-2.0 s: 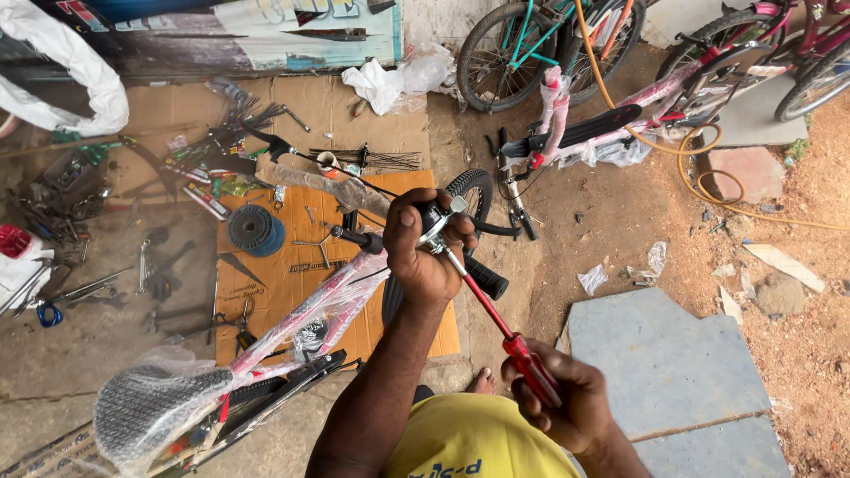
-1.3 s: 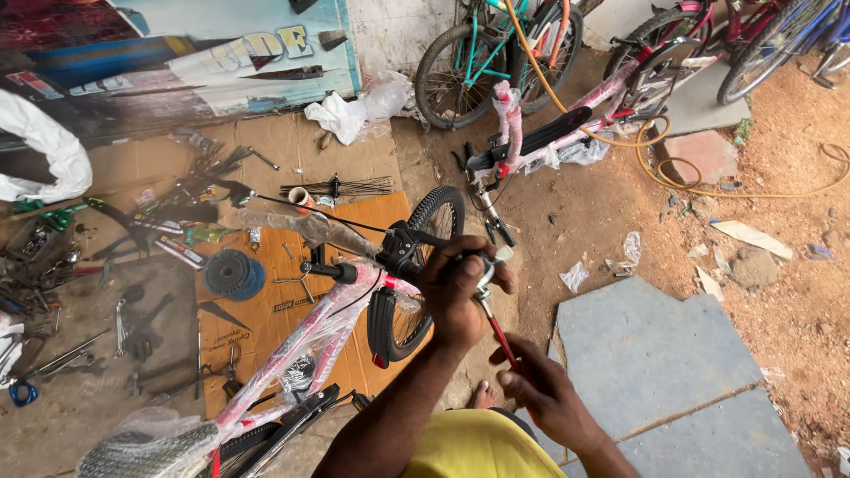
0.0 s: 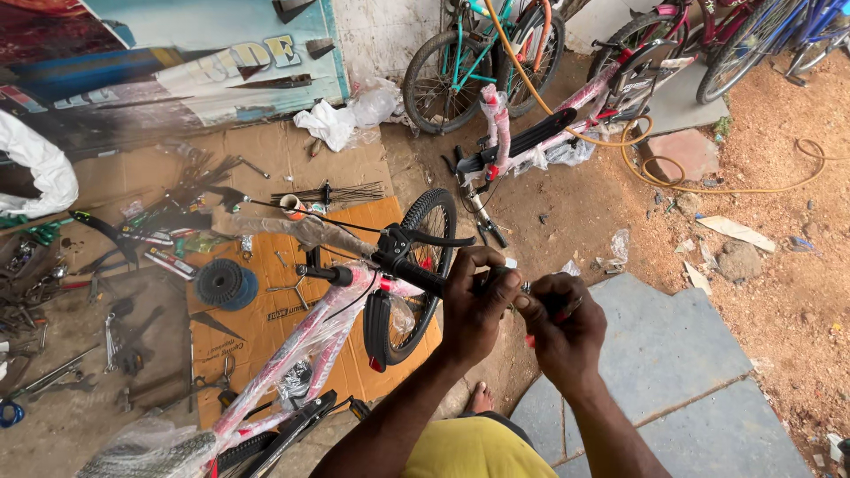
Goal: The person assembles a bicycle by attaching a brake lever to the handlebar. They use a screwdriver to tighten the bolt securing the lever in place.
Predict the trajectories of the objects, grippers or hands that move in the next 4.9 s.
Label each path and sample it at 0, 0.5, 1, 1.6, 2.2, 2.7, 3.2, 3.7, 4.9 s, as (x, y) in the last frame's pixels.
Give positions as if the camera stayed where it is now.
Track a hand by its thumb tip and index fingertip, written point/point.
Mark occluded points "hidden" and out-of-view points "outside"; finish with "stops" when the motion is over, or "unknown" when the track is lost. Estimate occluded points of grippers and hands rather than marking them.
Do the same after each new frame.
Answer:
red-handled screwdriver: (555, 320) (571, 319) (583, 317) (585, 309) (583, 316) (575, 314) (581, 312) (560, 305) (573, 309)
black and chrome bicycle bell: (497, 284) (519, 293) (531, 287) (535, 289) (533, 289) (535, 288) (525, 285) (515, 283) (518, 279)
left hand: (513, 276)/(508, 266) (533, 270)/(535, 271) (537, 257)/(549, 269) (543, 258)/(544, 264) (541, 261)/(544, 265) (542, 263)/(544, 267) (531, 261)/(534, 266) (519, 259)/(521, 261) (531, 256)/(531, 258)
right hand: (525, 297)/(537, 296) (549, 290)/(545, 291) (568, 287)/(559, 292) (564, 281)/(559, 289) (563, 288)/(560, 285) (562, 284)/(557, 291) (556, 291)/(552, 282) (547, 278)/(538, 283) (545, 286)/(542, 280)

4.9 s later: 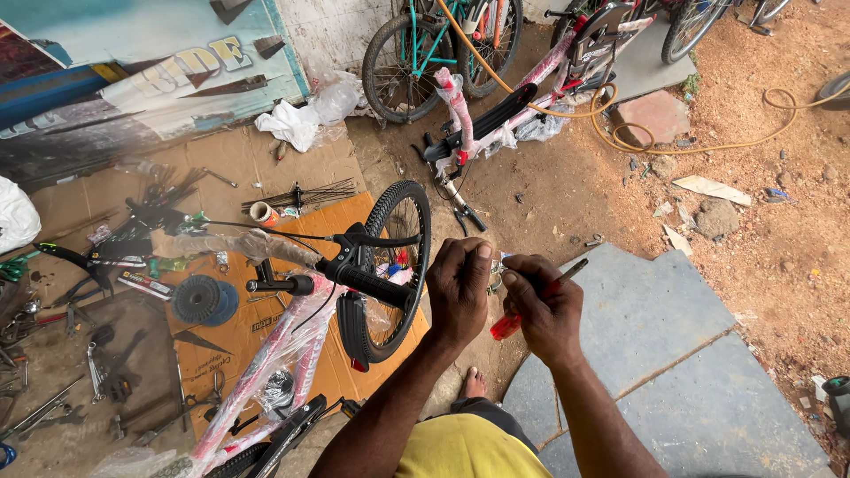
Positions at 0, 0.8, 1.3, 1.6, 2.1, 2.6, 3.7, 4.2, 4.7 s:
red-handled screwdriver: (539, 297) (548, 311) (539, 299) (542, 306) (541, 310) (525, 309) (532, 295) (529, 296) (530, 290)
black and chrome bicycle bell: (481, 272) (498, 279) (494, 272) (490, 275) (488, 260) (481, 260) (485, 255) (477, 260) (472, 252)
left hand: (488, 249)/(491, 250) (522, 268)/(510, 256) (514, 263)/(503, 257) (510, 267)/(497, 263) (497, 242)/(501, 245) (482, 229)/(481, 261) (487, 221)/(494, 235) (475, 226)/(484, 236) (475, 225)/(479, 230)
right hand: (510, 276)/(507, 271) (522, 307)/(525, 295) (518, 296)/(518, 283) (517, 304)/(517, 287) (529, 287)/(524, 282) (504, 284)/(503, 286) (514, 265)/(507, 265) (511, 267)/(506, 268) (505, 273)/(502, 261)

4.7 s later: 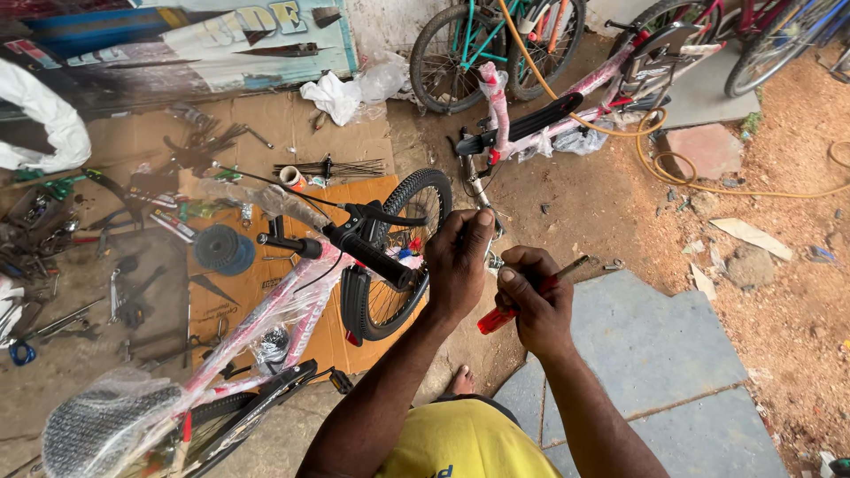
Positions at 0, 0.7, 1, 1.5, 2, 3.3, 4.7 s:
red-handled screwdriver: (531, 295) (407, 334) (377, 348) (390, 281) (363, 289) (360, 272) (321, 291)
black and chrome bicycle bell: (478, 246) (322, 238) (309, 225) (334, 209) (347, 216) (352, 209) (349, 217)
pink bicycle with bubble-wrapped saddle: (287, 297) (211, 328) (194, 314) (175, 304) (208, 306) (221, 294) (264, 285)
left hand: (485, 219)/(490, 225) (329, 257)/(327, 215) (309, 242)/(323, 207) (335, 225)/(344, 196) (365, 213)/(365, 215) (364, 162)/(373, 199) (370, 211)/(362, 220)
right hand: (509, 273)/(508, 261) (379, 313)/(376, 307) (357, 311)/(353, 314) (398, 247)/(397, 240) (380, 247)/(372, 251) (385, 232)/(379, 220) (352, 245)/(337, 251)

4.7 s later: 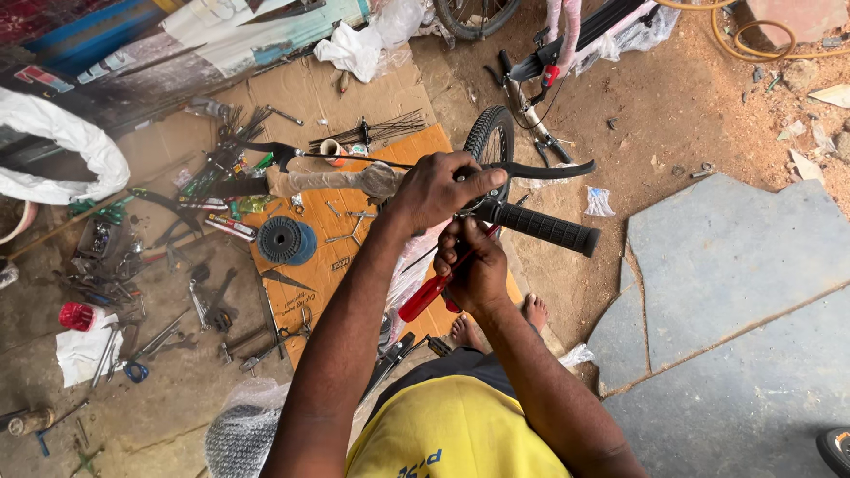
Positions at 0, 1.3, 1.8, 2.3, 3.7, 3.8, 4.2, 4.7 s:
red-handled screwdriver: (452, 272) (459, 273) (478, 291) (481, 321) (429, 259) (432, 259) (436, 261) (434, 269)
black and chrome bicycle bell: (465, 189) (468, 208) (460, 215) (468, 183) (451, 189) (455, 191) (458, 189) (461, 186)
pink bicycle with bubble-wrapped saddle: (405, 281) (447, 276) (442, 296) (438, 287) (410, 307) stops
left hand: (496, 178)/(472, 187) (471, 197)/(466, 186) (484, 209)/(467, 198) (495, 173)/(479, 178) (475, 169)/(467, 179) (474, 166)/(467, 178) (485, 169)/(469, 183) (478, 157)/(478, 169)
right hand: (472, 218)/(456, 227) (462, 239)/(451, 248) (467, 259)/(467, 259) (479, 300)/(476, 296) (468, 209)/(460, 212) (468, 208)/(462, 213) (471, 212)/(467, 217) (470, 215)/(464, 208)

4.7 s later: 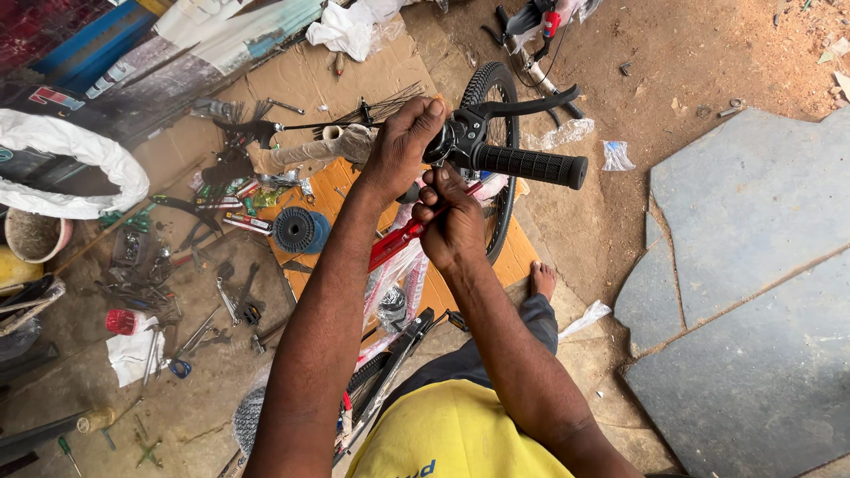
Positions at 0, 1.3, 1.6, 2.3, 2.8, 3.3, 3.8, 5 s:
red-handled screwdriver: (417, 227) (428, 227) (435, 223) (496, 195) (494, 151) (454, 122) (464, 95) (455, 75)
black and chrome bicycle bell: (429, 137) (428, 142) (425, 163) (449, 170) (446, 173) (443, 166) (450, 173) (450, 146)
pink bicycle with bubble-wrapped saddle: (397, 268) (397, 270) (400, 275) (379, 260) (381, 237) (364, 228) (356, 250) (377, 229)
left hand: (438, 102)/(447, 118) (436, 150)/(431, 125) (424, 176)/(422, 140) (427, 150)/(454, 146) (432, 159)/(440, 144) (433, 161)/(438, 137) (424, 165)/(433, 159) (415, 142)/(431, 128)
right hand: (447, 168)/(441, 163) (450, 174)/(440, 176) (455, 172)/(446, 183) (478, 155)/(469, 131) (461, 137)/(455, 138) (451, 117)/(444, 114) (458, 132)/(437, 138) (443, 115)/(448, 116)

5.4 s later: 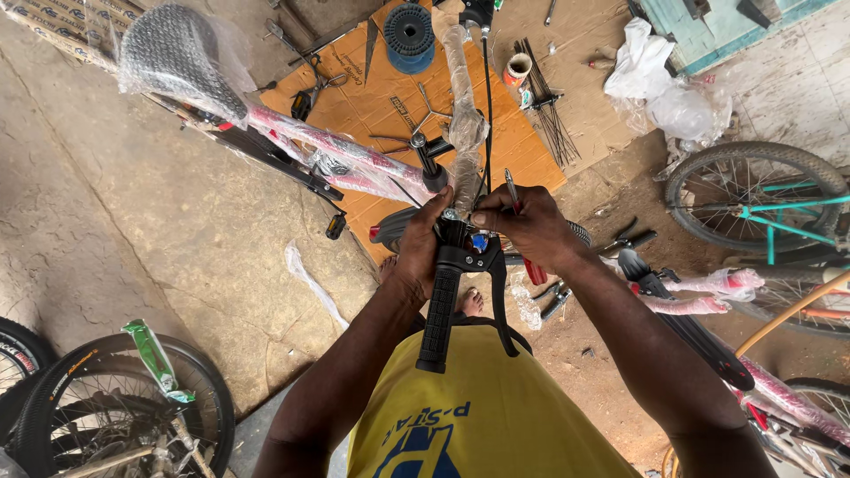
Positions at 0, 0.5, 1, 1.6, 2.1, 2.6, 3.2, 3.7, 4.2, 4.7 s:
red-handled screwdriver: (525, 228) (524, 215) (514, 215) (510, 221) (513, 218) (530, 218) (522, 220) (529, 217) (526, 221) (527, 235)
left hand: (445, 190)/(465, 200) (432, 178)/(463, 190) (437, 169)/(459, 177) (429, 168)/(463, 184) (434, 172)/(462, 192) (443, 175)/(474, 198) (450, 188)/(479, 204) (438, 187)/(477, 206) (444, 198)/(478, 207) (443, 191)/(468, 201)
right hand: (475, 222)/(479, 221) (472, 209)/(476, 207) (469, 205)/(480, 201) (468, 204)/(473, 205) (468, 205)/(482, 208) (484, 207)/(488, 213) (487, 217)/(492, 216) (484, 217)/(489, 214) (490, 216)/(486, 205) (495, 223)/(474, 207)

